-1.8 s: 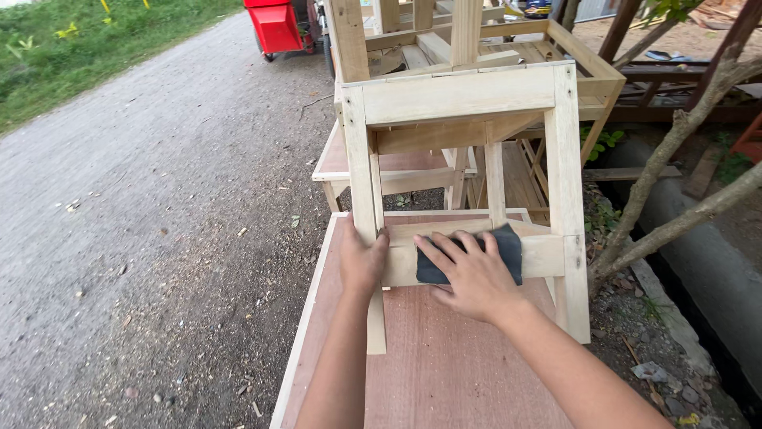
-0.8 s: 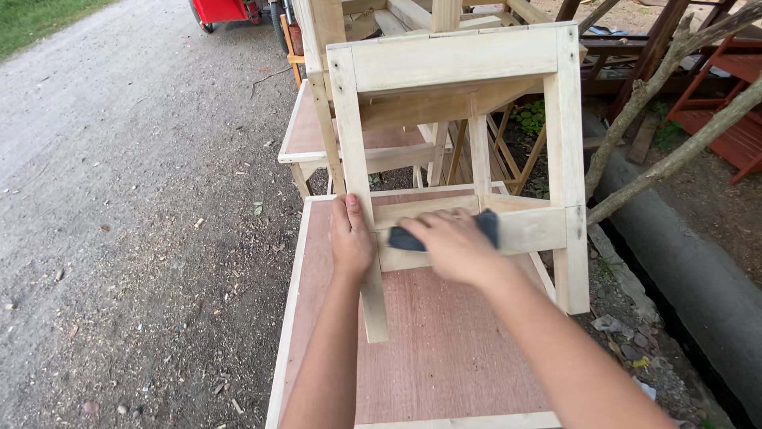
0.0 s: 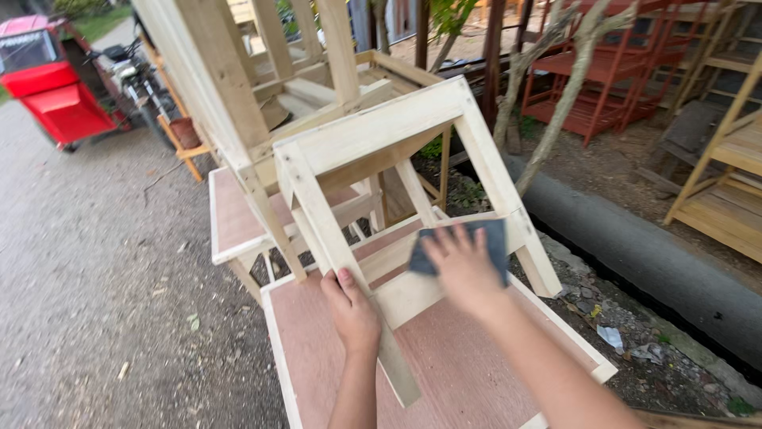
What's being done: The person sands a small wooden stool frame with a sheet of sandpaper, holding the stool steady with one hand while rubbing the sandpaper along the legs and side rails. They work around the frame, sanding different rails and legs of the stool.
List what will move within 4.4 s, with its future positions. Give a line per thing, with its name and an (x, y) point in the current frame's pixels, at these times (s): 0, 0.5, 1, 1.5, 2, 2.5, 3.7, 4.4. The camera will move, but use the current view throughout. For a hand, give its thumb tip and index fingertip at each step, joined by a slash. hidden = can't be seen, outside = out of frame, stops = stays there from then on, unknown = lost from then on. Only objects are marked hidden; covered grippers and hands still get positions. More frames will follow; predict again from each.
dark gray sandpaper sheet: (461, 250) (445, 273) (434, 267) (439, 271) (437, 282) (426, 274) (487, 261) (455, 270)
small pale wooden stool: (402, 209) (397, 208) (397, 211) (400, 203) (396, 200) (394, 200) (395, 199) (388, 201)
left hand: (343, 272)/(339, 269) (340, 271)/(343, 272) (339, 271)/(339, 270) (342, 272)/(339, 272) (340, 271)/(336, 271) (337, 269)/(333, 268) (330, 277)/(335, 272) (325, 277)/(330, 273)
right hand: (448, 273)/(422, 239) (411, 295)/(395, 273) (418, 290)/(387, 268) (393, 307)/(378, 284) (383, 304)/(369, 279) (381, 307)/(374, 287) (457, 294)/(457, 255) (438, 306)/(414, 276)

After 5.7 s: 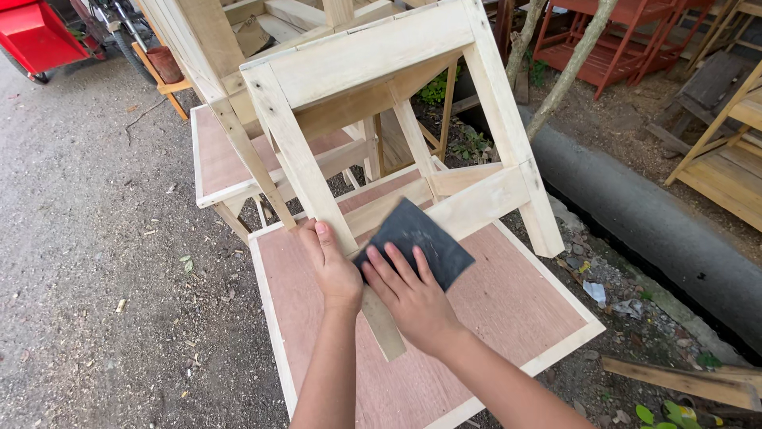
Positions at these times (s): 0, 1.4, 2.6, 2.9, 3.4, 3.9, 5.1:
dark gray sandpaper sheet: (413, 248) (409, 228) (401, 219) (401, 221) (431, 224) (432, 210) (430, 216)
small pale wooden stool: (393, 145) (400, 143) (408, 143) (401, 143) (405, 139) (409, 136) (413, 140)
left hand: (318, 228)/(327, 222) (319, 224)/(329, 218) (326, 220)/(329, 212) (318, 216)/(325, 209) (325, 213)/(325, 208) (331, 211)/(326, 206) (336, 217)/(334, 214)
right hand: (383, 286)/(362, 253) (396, 278)/(367, 233) (381, 260)/(351, 199) (380, 265)/(358, 207) (396, 258)/(369, 217) (402, 237)/(371, 227) (406, 239)/(396, 242)

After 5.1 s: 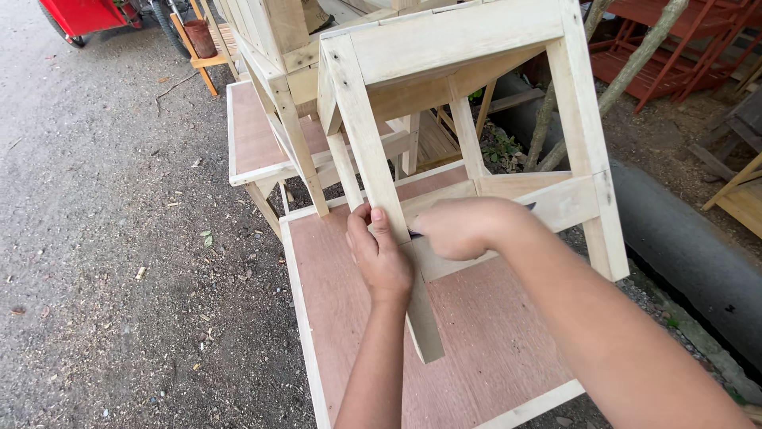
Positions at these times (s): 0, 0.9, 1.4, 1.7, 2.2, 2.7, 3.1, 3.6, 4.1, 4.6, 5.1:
dark gray sandpaper sheet: (470, 219) (458, 217) (491, 199) (452, 210) (449, 214) (454, 249) (456, 237) (479, 265) (428, 248) (429, 290) (437, 289)
left hand: (377, 210)/(371, 207) (370, 208)/(363, 205) (360, 203)/(360, 208) (365, 205)/(365, 211) (366, 199)/(366, 205) (363, 202)/(365, 204) (366, 203)/(373, 206) (377, 200)/(384, 201) (370, 194)/(366, 183) (349, 190)/(380, 198) (364, 194)/(401, 200)
right hand: (443, 240)/(431, 242) (436, 243)/(427, 243) (468, 226)/(440, 212) (486, 224)/(440, 216) (434, 258)/(402, 216) (416, 282)/(405, 244) (419, 273)/(397, 240) (450, 307)/(447, 253) (380, 287)/(385, 241) (381, 317)/(378, 271) (394, 314)/(400, 267)

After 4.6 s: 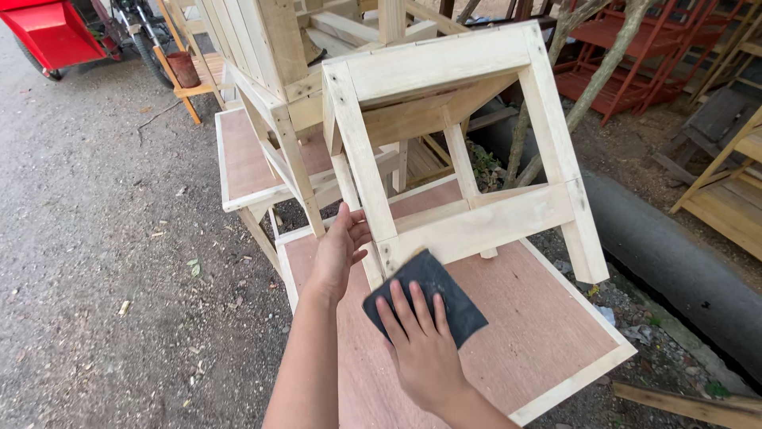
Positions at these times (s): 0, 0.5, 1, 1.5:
left hand: (343, 211)/(372, 217) (357, 213)/(393, 218) (363, 216)/(397, 220) (357, 214)/(400, 222)
right hand: (380, 333)/(375, 287) (392, 329)/(396, 282) (396, 323)/(406, 272) (403, 333)/(400, 285)

